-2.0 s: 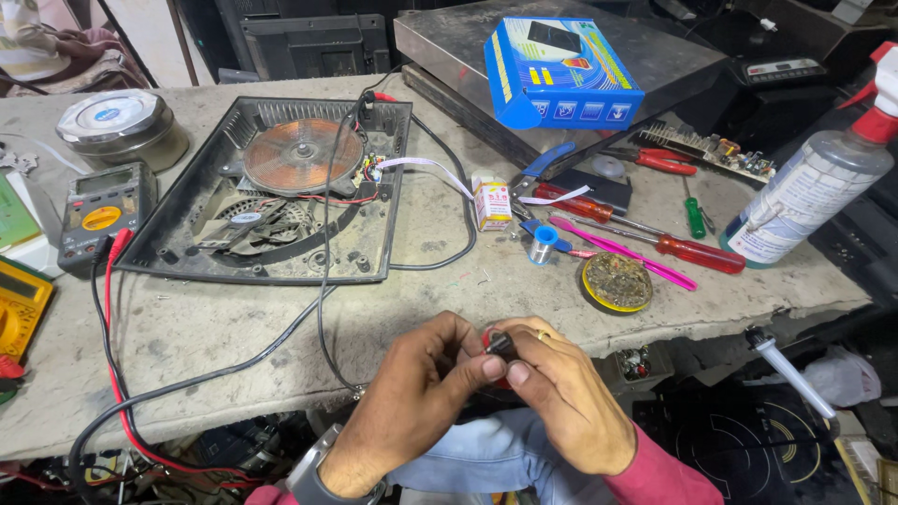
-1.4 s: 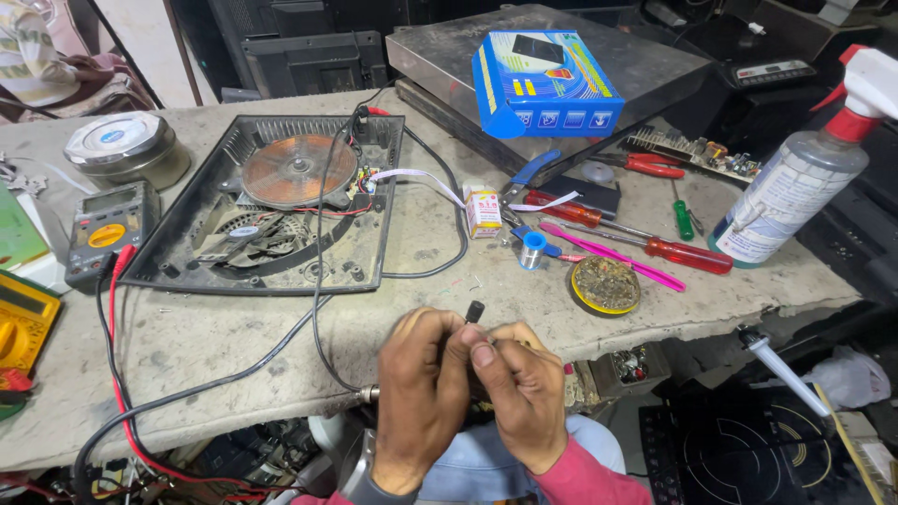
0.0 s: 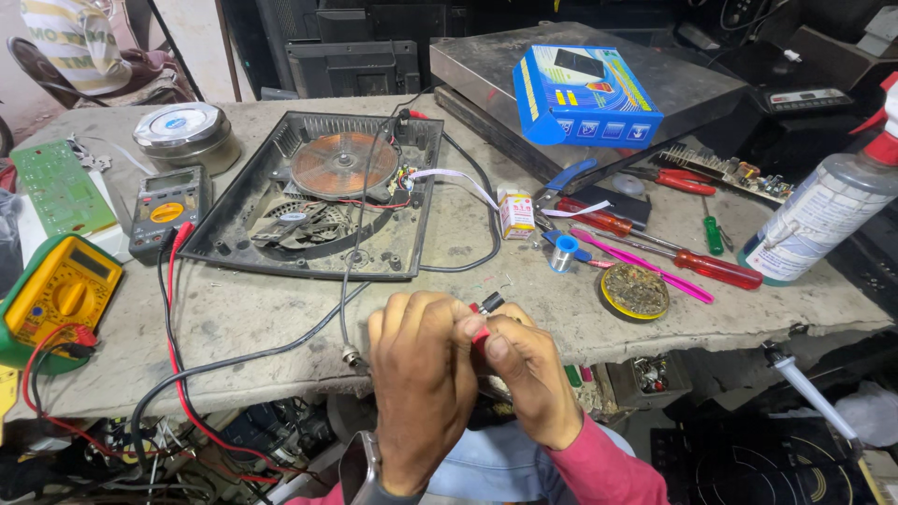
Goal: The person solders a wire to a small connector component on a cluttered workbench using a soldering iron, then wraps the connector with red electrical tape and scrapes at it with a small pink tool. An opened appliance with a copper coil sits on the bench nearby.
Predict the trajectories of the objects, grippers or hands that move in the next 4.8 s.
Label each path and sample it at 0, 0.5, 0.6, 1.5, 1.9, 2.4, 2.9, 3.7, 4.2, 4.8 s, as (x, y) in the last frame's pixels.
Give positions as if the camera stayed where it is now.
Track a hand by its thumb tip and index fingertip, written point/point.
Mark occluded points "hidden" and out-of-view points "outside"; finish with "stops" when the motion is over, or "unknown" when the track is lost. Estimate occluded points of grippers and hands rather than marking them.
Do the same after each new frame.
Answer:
black connector plug on cable: (490, 303) (453, 289) (462, 298) (516, 304) (523, 286) (531, 275) (531, 285) (552, 286) (558, 289) (558, 298)
silver metal connector shell: (352, 358) (352, 358) (352, 358) (352, 358) (352, 358) (352, 358) (352, 358) hidden hidden (526, 279)
red electrical tape roll: (481, 338) (486, 341) (487, 342) (708, 248) (694, 225) stops
left hand: (473, 319)/(468, 317) (446, 302)/(443, 307) (450, 310)/(445, 320) (498, 315)/(496, 309) (505, 294)/(499, 287) (514, 282)/(508, 271) (518, 300)/(514, 274) (484, 311)/(471, 253) (396, 331)/(418, 286) (504, 316)/(515, 288)
right hand: (497, 342)/(476, 347) (459, 322)/(449, 314) (463, 331)/(459, 330) (687, 250)/(705, 211) (523, 297)/(521, 281) (531, 286)/(529, 270) (543, 282)/(531, 275) (550, 299)/(546, 286) (545, 302)/(541, 285) (541, 306)/(540, 293)

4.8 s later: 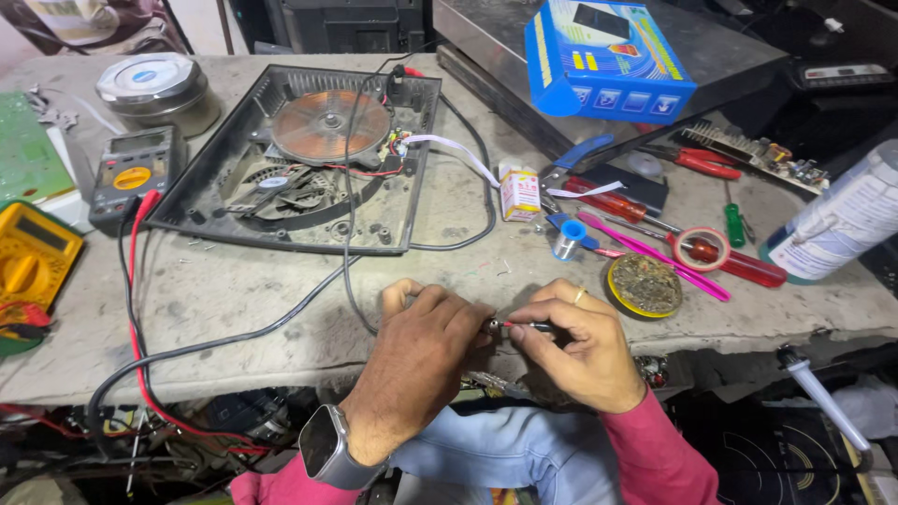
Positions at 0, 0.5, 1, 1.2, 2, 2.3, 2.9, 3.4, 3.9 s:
black connector plug on cable: (537, 327) (538, 314) (528, 304) (526, 308) (517, 309) stops
silver metal connector shell: (492, 324) (511, 318) (516, 316) (518, 316) (518, 319) stops
left hand: (473, 347)/(488, 317) (499, 333)/(513, 299) (506, 320)/(514, 287) (496, 324)/(507, 292) (494, 325)/(490, 297) (494, 323)/(494, 297) (494, 326)/(499, 296) (491, 327)/(498, 296) (494, 335)/(504, 306)
right hand: (519, 334)/(518, 319) (532, 336)/(539, 310) (534, 314)/(528, 295) (537, 316)/(527, 297) (530, 318)/(522, 302) (531, 320)/(526, 303) (531, 317)/(527, 301) (527, 314)/(522, 303) (531, 321)/(520, 307)

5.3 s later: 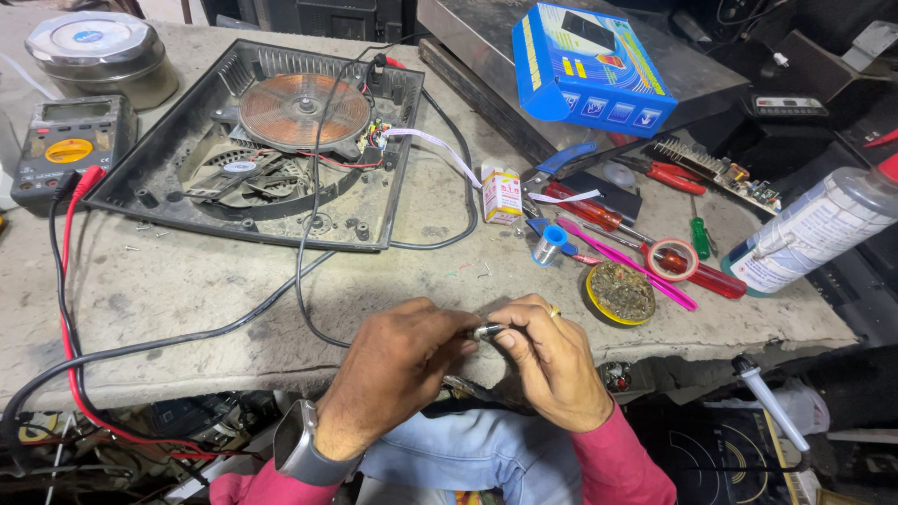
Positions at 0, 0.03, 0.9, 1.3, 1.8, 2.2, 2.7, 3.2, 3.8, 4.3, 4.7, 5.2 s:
left hand: (470, 351)/(476, 321) (469, 352)/(476, 322) (465, 345)/(470, 318) (463, 348)/(472, 319) (462, 349)/(474, 319) (470, 356)/(480, 325) (463, 355)/(483, 321) (465, 354)/(475, 326) (462, 352)/(471, 327) (479, 358)/(471, 303) (495, 345)/(485, 318) (466, 343)/(466, 310)
right hand: (500, 332)/(498, 319) (501, 332)/(498, 322) (501, 324)/(498, 323) (501, 326)/(498, 328) (498, 330)/(491, 324) (502, 332)/(496, 325) (504, 329)/(506, 335) (505, 338)/(488, 324) (492, 343)/(486, 324) (495, 337)/(489, 317) (495, 336)/(491, 318) (481, 341)/(483, 316)

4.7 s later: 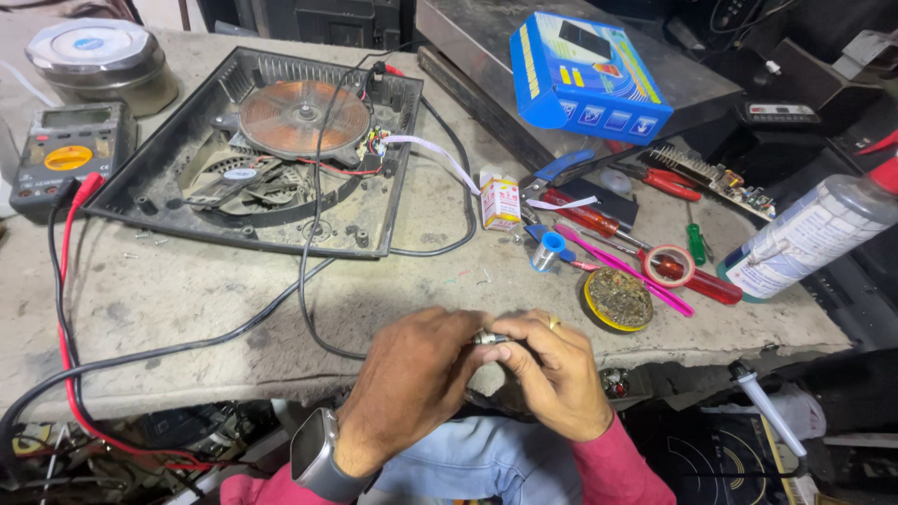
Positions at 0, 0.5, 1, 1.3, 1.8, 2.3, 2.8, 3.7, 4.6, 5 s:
black connector plug on cable: (501, 338) (487, 341) (478, 339) (478, 340) (453, 356) (431, 365) (384, 288) (384, 293) (422, 277) (468, 285)
silver metal connector shell: (485, 338) (472, 339) (463, 337) (462, 339) (436, 355) (414, 363) (366, 295) (367, 299) (407, 281) (452, 289)
blue solder wire spool: (547, 251) (547, 251) (547, 251) (547, 251) (547, 251) (547, 251) (547, 251) (490, 229) (487, 213) (487, 213)
left hand: (497, 355)/(487, 327) (468, 353)/(467, 319) (446, 352)/(453, 326) (442, 344)/(441, 335) (413, 363)/(406, 362) (392, 370)/(389, 369) (348, 303)/(353, 320) (350, 308)/(354, 321) (387, 288)/(386, 301) (437, 290)/(431, 302)
right hand: (496, 345)/(492, 327) (483, 350)/(485, 326) (472, 350)/(474, 326) (471, 349)/(474, 328) (447, 365)/(448, 342) (428, 381)/(441, 339) (562, 254)/(579, 215) (503, 239)/(514, 199) (540, 267)/(528, 245) (517, 313)/(519, 298)

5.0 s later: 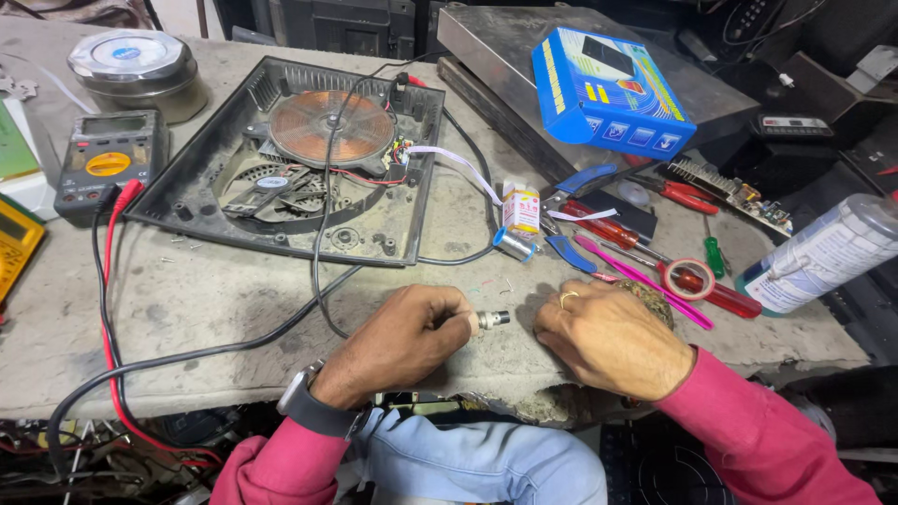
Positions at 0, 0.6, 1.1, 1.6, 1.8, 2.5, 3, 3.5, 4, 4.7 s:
right hand: (547, 343)/(549, 329) (513, 327)/(517, 317) (510, 324)/(512, 316) (504, 328)/(511, 315) (504, 329)/(506, 317) (499, 325)/(495, 317) (501, 326)/(506, 314) (505, 323)/(506, 314) (503, 329)/(506, 316) (492, 328)/(490, 319)

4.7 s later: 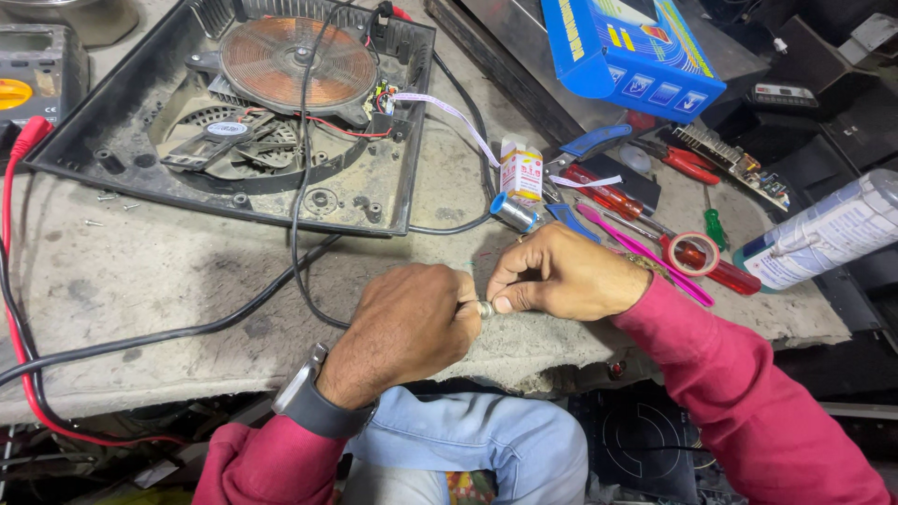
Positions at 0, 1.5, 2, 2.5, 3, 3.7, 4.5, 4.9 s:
black connector plug on cable: (494, 307) (501, 326) (497, 308) (486, 285) (485, 283) (497, 284) stops
silver metal connector shell: (484, 309) (485, 327) (481, 310) (471, 288) (469, 285) (483, 287) stops
small pink tool: hidden hidden hidden hidden (614, 234) (604, 233) (508, 267) (508, 271)
left hand: (469, 310)/(450, 319) (464, 325)/(439, 341) (466, 308)/(442, 313) (460, 289)/(432, 310) (451, 281)/(436, 295) (463, 281)/(443, 292) (470, 279)/(450, 282) (470, 278)/(454, 283)
right hand: (499, 312)/(495, 301) (612, 271)/(613, 251) (613, 262)/(621, 246) (643, 237)/(634, 219) (612, 257)/(619, 248) (588, 247)/(584, 244) (498, 280)/(503, 266) (501, 282)/(499, 270)

